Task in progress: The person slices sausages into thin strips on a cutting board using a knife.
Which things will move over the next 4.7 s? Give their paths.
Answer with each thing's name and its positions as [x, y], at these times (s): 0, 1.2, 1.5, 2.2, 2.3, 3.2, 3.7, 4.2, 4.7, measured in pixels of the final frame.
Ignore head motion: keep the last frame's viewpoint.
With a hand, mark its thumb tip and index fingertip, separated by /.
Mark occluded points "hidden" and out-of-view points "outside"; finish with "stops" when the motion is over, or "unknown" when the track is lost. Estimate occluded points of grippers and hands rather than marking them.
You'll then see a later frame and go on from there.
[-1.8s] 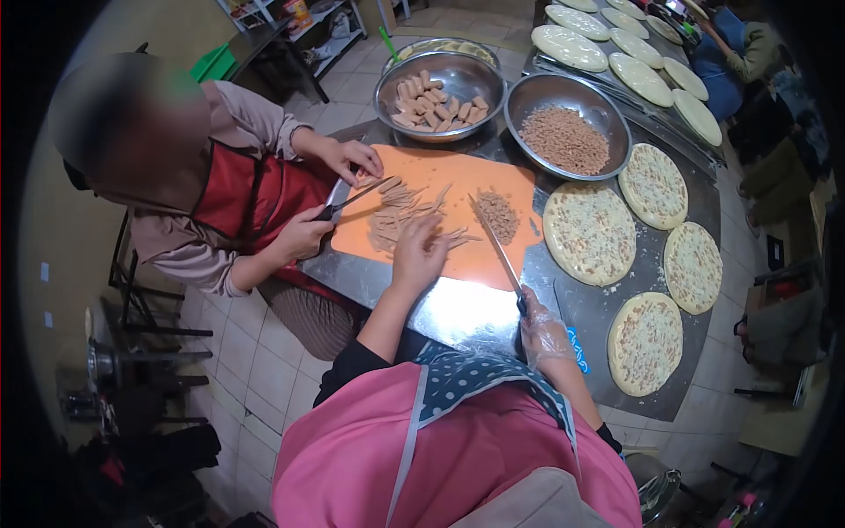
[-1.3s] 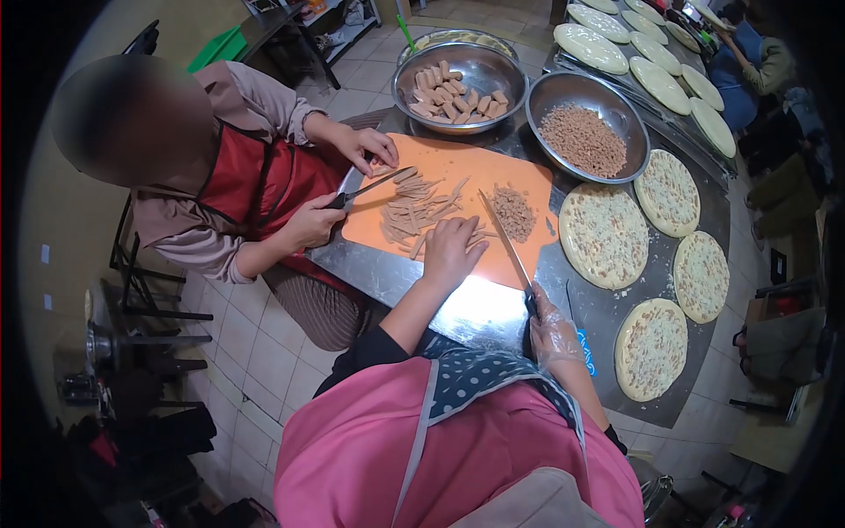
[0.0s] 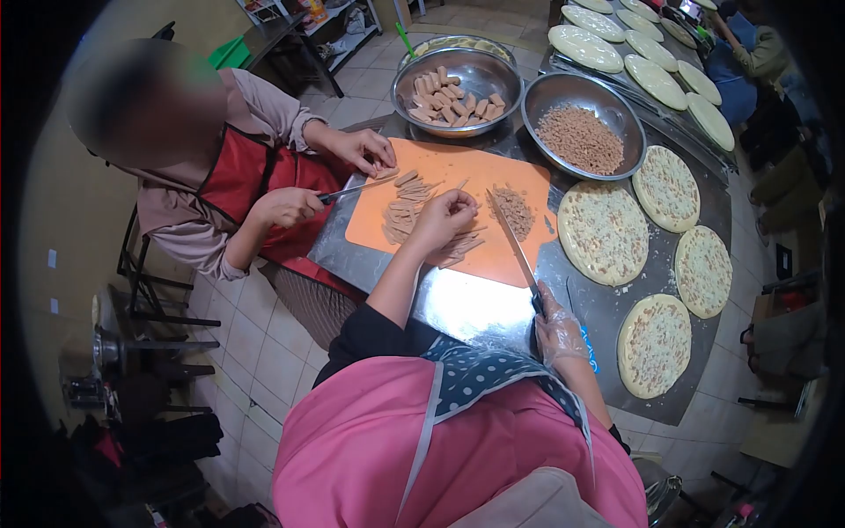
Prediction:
long kitchen knife: [516, 248] [510, 257] [509, 255] [505, 262] [508, 260] [507, 248] [516, 247] stops
bunch of sausage strips: [459, 244] [465, 236] [477, 235] [471, 237] [473, 236] [478, 239] [483, 228] stops
left hand: [473, 208]/[473, 209] [469, 254]/[468, 232] [481, 252]/[476, 232] [475, 256]/[473, 232] [477, 253]/[476, 232] [482, 254]/[477, 224] [489, 233]/[484, 217] [495, 234]/[490, 231] [493, 231]/[487, 230]
right hand: [540, 321]/[541, 282] [563, 296]/[565, 257] [586, 285]/[589, 245] [573, 303]/[575, 260] [563, 308]/[564, 264] [535, 322]/[531, 283] [537, 321]/[537, 284] unknown

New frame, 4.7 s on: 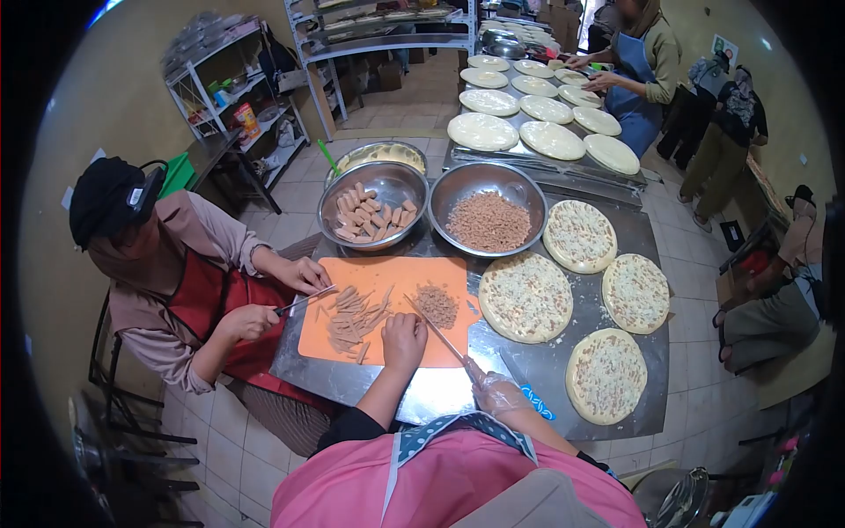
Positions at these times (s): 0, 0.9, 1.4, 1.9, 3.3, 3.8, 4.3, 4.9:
right hand: [491, 371]/[483, 339] [479, 356]/[469, 324] [475, 340]/[465, 308] [463, 317]/[451, 286] [467, 313]/[457, 283] [470, 298]/[460, 266] [475, 313]/[467, 282] [471, 379]/[463, 349]

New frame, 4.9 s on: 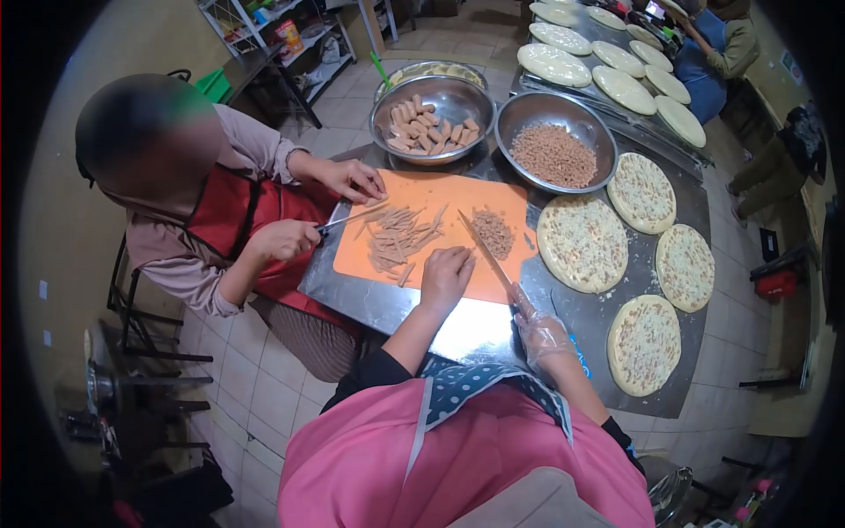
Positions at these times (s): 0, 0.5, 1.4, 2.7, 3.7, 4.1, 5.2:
long kitchen knife: [492, 261] [489, 263] [494, 258] [480, 266] [480, 262] [478, 263] [472, 267]
right hand: [519, 320]/[515, 286] [514, 320]/[511, 285] [521, 319]/[518, 298] [516, 327]/[502, 288] [512, 322]/[501, 286] [512, 326]/[496, 288] [508, 328]/[495, 292]

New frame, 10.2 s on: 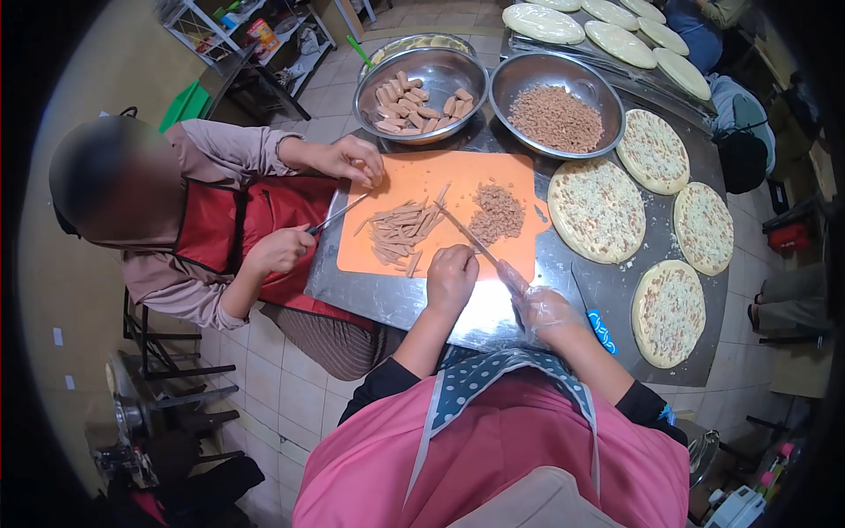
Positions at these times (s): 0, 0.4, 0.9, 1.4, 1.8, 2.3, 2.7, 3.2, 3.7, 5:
long kitchen knife: [478, 246] [478, 252] [478, 258] [477, 263] [477, 263] [474, 267] [476, 268] [476, 264] [476, 268] [470, 281]
left hand: [473, 256]/[471, 255] [473, 258]/[470, 257] [469, 263]/[467, 260] [464, 263]/[460, 260] [464, 263]/[459, 262] [462, 260]/[454, 263] [460, 262]/[452, 264] [460, 262]/[451, 264] [459, 266]/[450, 264] [419, 254]/[417, 248]
right hand: [524, 307]/[503, 267] [523, 314]/[501, 272] [522, 315]/[501, 274] [527, 324]/[501, 281] [529, 327]/[501, 281] [533, 331]/[503, 283] [531, 329]/[503, 284] [524, 325]/[503, 282] [526, 326]/[501, 283] [518, 332]/[504, 297]

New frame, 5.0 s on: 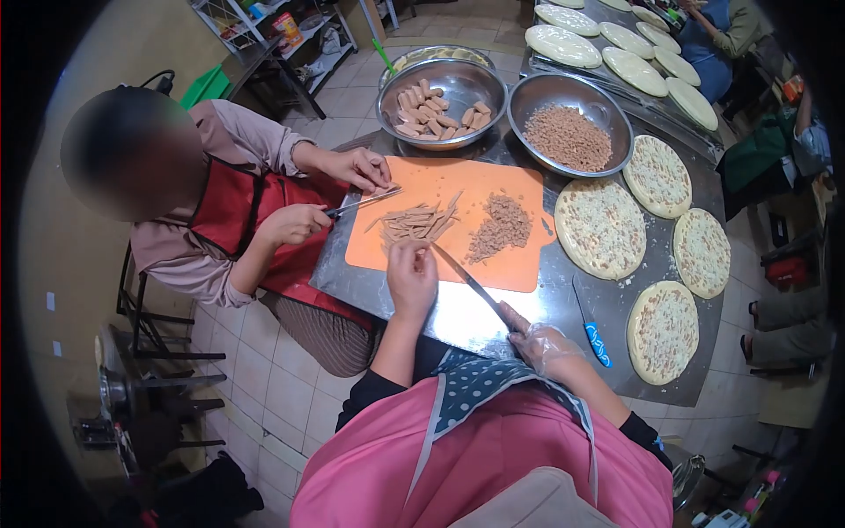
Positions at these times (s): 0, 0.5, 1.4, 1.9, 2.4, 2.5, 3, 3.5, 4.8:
long kitchen knife: [475, 285] [504, 245] [493, 239] [497, 235] stops
bunch of sausage strips: [407, 247] [409, 248] [448, 247] [474, 227] [477, 227] [477, 227] [478, 228] [479, 227] [472, 222]
left hand: [429, 254]/[428, 248] [433, 267]/[425, 255] [475, 261]/[473, 250] [479, 236]/[476, 221] [483, 237]/[480, 224] [484, 237]/[480, 224] [484, 237]/[480, 226] [484, 235]/[482, 229] [472, 225]/[471, 215]
right hand: [518, 337]/[507, 303] [535, 308]/[531, 267] [523, 292]/[517, 257] [530, 290]/[529, 264] [536, 289]/[535, 262] [537, 289]/[535, 261] [534, 288]/[532, 254] [528, 294]/[525, 260] [529, 285]/[526, 249]

